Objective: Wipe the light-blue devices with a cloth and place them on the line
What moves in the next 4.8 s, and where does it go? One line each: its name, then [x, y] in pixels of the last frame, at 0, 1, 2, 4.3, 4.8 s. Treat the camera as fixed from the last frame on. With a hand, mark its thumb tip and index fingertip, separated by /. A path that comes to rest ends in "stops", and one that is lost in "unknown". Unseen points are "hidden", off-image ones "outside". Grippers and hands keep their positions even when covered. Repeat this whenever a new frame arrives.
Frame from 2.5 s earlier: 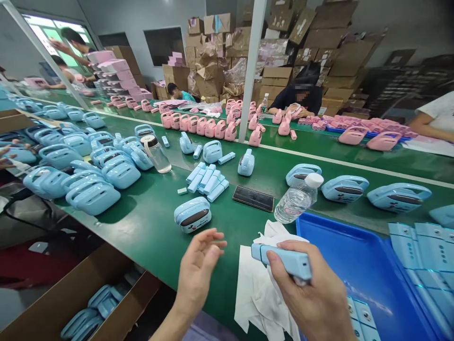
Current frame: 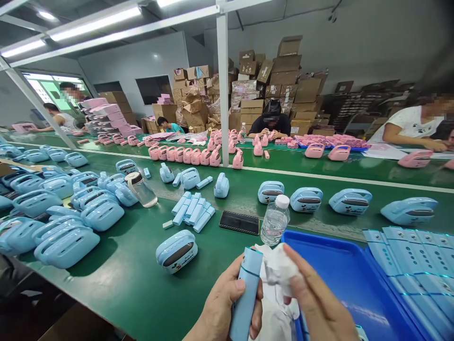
light-blue stick microphone: [246, 294] [255, 306] [260, 302] [229, 182] [210, 186]
white wiping cloth: [281, 267] [284, 285] [270, 267] hidden hidden
light-blue speaker with handle: [271, 192] [271, 192] [271, 192] [271, 192] [260, 173]
left hand: [246, 279]/[261, 262] [252, 289]/[268, 273] [257, 285]/[268, 265] [231, 188]/[227, 186] [250, 189]/[248, 182]
right hand: [281, 273]/[274, 250] [269, 273]/[261, 267] [269, 281]/[261, 255] unknown

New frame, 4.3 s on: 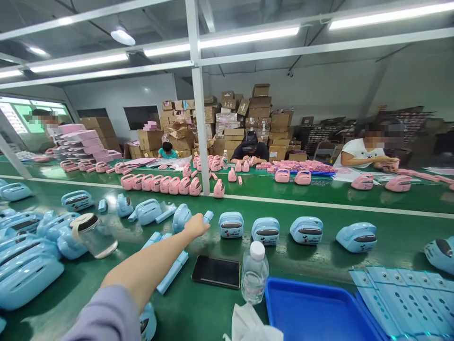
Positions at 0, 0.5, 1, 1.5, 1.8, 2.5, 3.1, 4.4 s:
light-blue stick microphone: [207, 218] [185, 224] stops
light-blue speaker with handle: [231, 224] [232, 218] outside hidden hidden outside outside outside
left hand: [210, 224]/[205, 222] [230, 225]/[228, 216] outside/[203, 317] outside outside outside outside outside/[171, 320]

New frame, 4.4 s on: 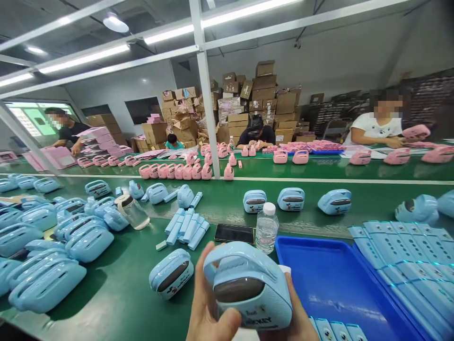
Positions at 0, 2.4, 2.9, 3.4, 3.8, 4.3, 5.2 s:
white wiping cloth: hidden hidden hidden hidden [280, 310] [282, 324] [270, 336]
light-blue speaker with handle: [248, 286] [206, 197] stops
light-blue stick microphone: hidden hidden hidden hidden [257, 301] [258, 313] [248, 315]

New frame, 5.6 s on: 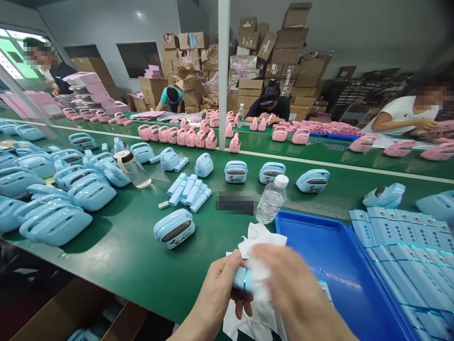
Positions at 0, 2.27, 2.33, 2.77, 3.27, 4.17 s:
white wiping cloth: [258, 273] hidden hidden hidden [243, 261] [252, 262]
light-blue stick microphone: [245, 278] [218, 161] [210, 158] stops
light-blue speaker with handle: [236, 171] [236, 171] [236, 171] [222, 165] [226, 259] [226, 259]
left hand: [239, 249]/[249, 278] [222, 156]/[219, 152] [224, 158]/[222, 154] [225, 167]/[221, 160] [227, 276]/[220, 251] [233, 278]/[218, 238]

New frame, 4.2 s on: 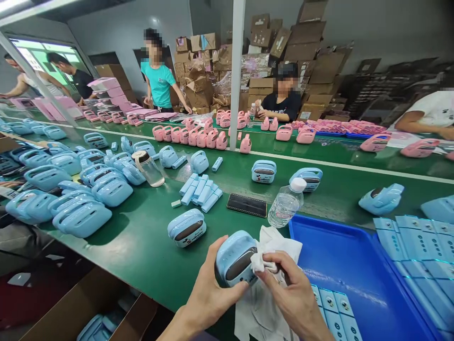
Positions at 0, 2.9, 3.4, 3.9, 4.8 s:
white wiping cloth: [264, 265] hidden hidden [292, 245] [268, 253]
light-blue speaker with handle: [237, 260] [222, 163] [215, 161] stops
light-blue speaker with handle: [263, 170] [263, 170] [243, 162] [258, 242] [241, 253]
left hand: [245, 281]/[229, 239] [231, 158]/[227, 152] [246, 156]/[241, 158] [262, 217]/[257, 220] [245, 271]/[233, 253]

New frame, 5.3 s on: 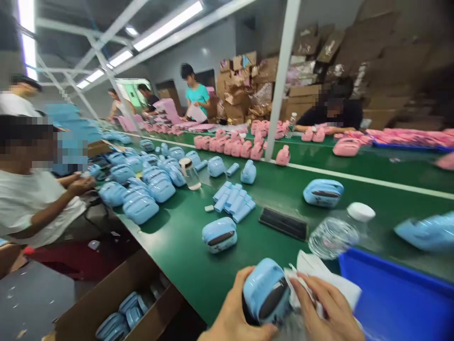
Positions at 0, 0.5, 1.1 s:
white wiping cloth: [297, 289] [263, 299] [341, 296]
light-blue speaker with handle: [266, 294] [264, 288] [290, 283]
left hand: [275, 333]/[261, 273] [271, 318]/[263, 272] [285, 300]/[259, 247]
right hand: [296, 292]/[295, 279] [283, 300]/[269, 285] [339, 286]/[315, 265]

